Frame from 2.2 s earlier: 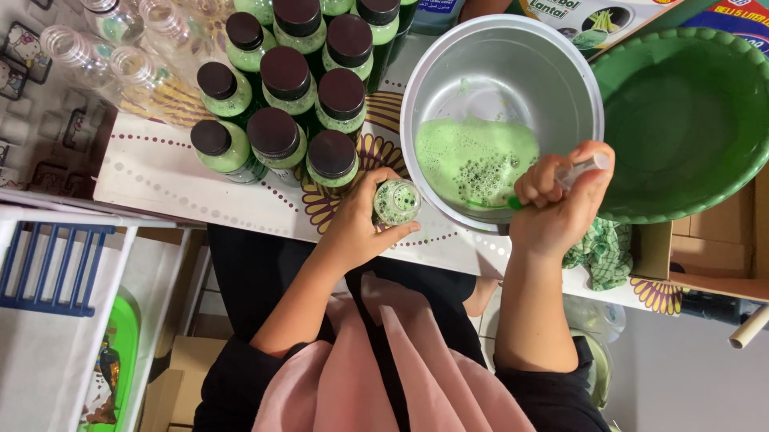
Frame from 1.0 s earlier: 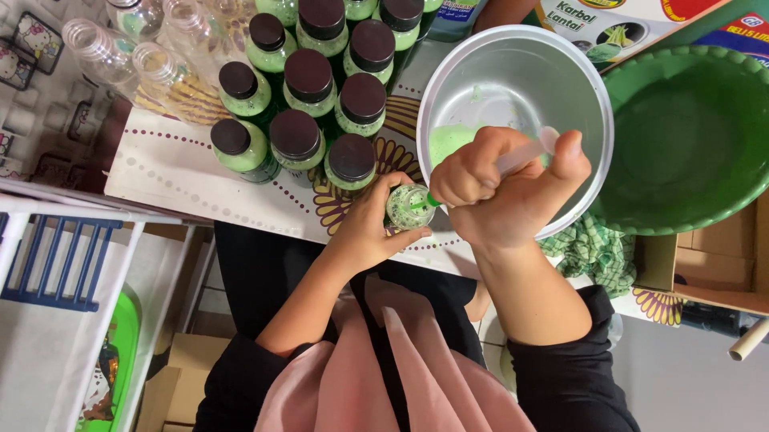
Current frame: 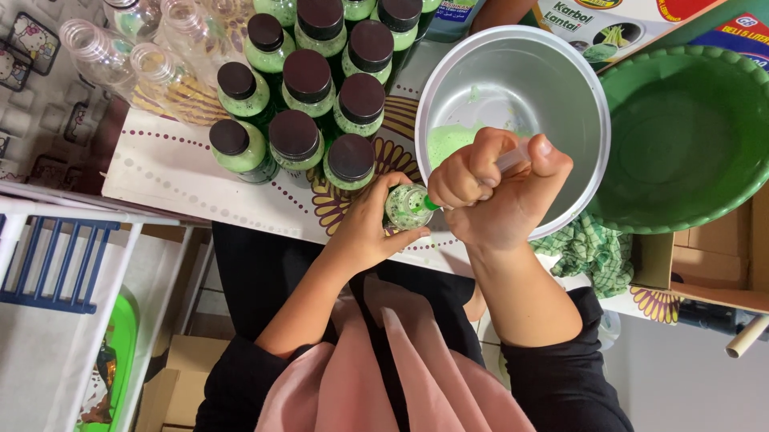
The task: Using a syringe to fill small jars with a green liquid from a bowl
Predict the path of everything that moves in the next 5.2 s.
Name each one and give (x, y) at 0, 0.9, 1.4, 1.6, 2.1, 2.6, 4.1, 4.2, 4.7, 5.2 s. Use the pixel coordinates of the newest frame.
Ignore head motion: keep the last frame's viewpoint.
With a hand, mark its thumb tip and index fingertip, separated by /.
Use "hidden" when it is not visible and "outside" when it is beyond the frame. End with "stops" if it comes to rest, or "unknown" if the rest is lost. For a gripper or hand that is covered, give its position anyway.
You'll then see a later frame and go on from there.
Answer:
clear plastic syringe with tube tip: (478, 178) (585, 152) (549, 152) (566, 158) (639, 146) (610, 162) (531, 175) (569, 165) (569, 181) (596, 195)
right hand: (531, 141)/(492, 185) (637, 142)/(626, 137) (584, 134)/(564, 129) (616, 142)/(587, 127) (744, 142)/(652, 111) (768, 170)/(634, 185) (595, 141)/(557, 163) (657, 156)/(622, 154) (618, 170)/(598, 161) (668, 203)/(591, 192)

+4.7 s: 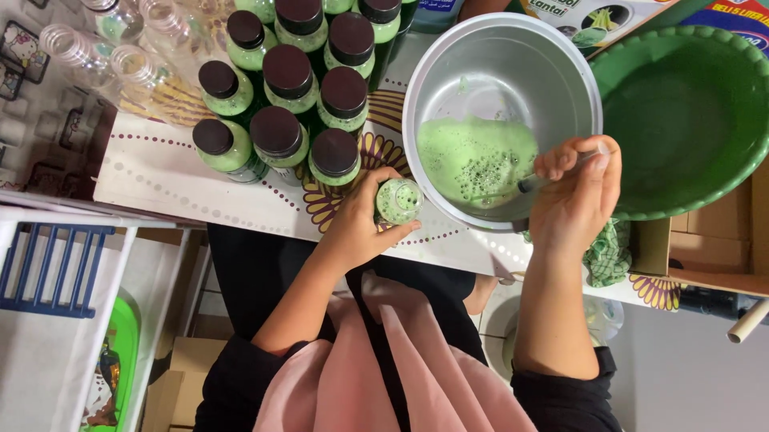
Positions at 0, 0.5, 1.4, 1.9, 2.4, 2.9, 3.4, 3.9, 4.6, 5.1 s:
clear plastic syringe with tube tip: (559, 169) (585, 182) (568, 203) (557, 233) (537, 233) (584, 161) (557, 169) (642, 157) (572, 153) (549, 164)
right hand: (607, 156)/(587, 147) (656, 187)/(580, 179) (700, 220)/(580, 229) (680, 258)/(576, 263) (616, 234)/(573, 255) (640, 151)/(627, 146) (591, 154)/(572, 143) (753, 197)/(634, 159) (712, 140)/(587, 180) (621, 140)/(596, 144)

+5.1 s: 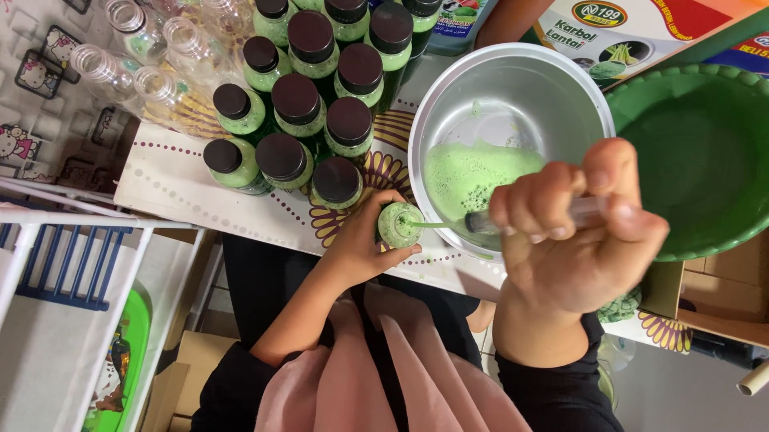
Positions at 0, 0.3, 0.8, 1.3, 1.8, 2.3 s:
clear plastic syringe with tube tip: (541, 215) (607, 174) (565, 182) (576, 199) (668, 190) (563, 201)
right hand: (614, 200)/(589, 200) (680, 172)/(661, 157) (608, 171)/(585, 164) (634, 197)/(573, 186) outside/(691, 224) (696, 189)/(585, 228)

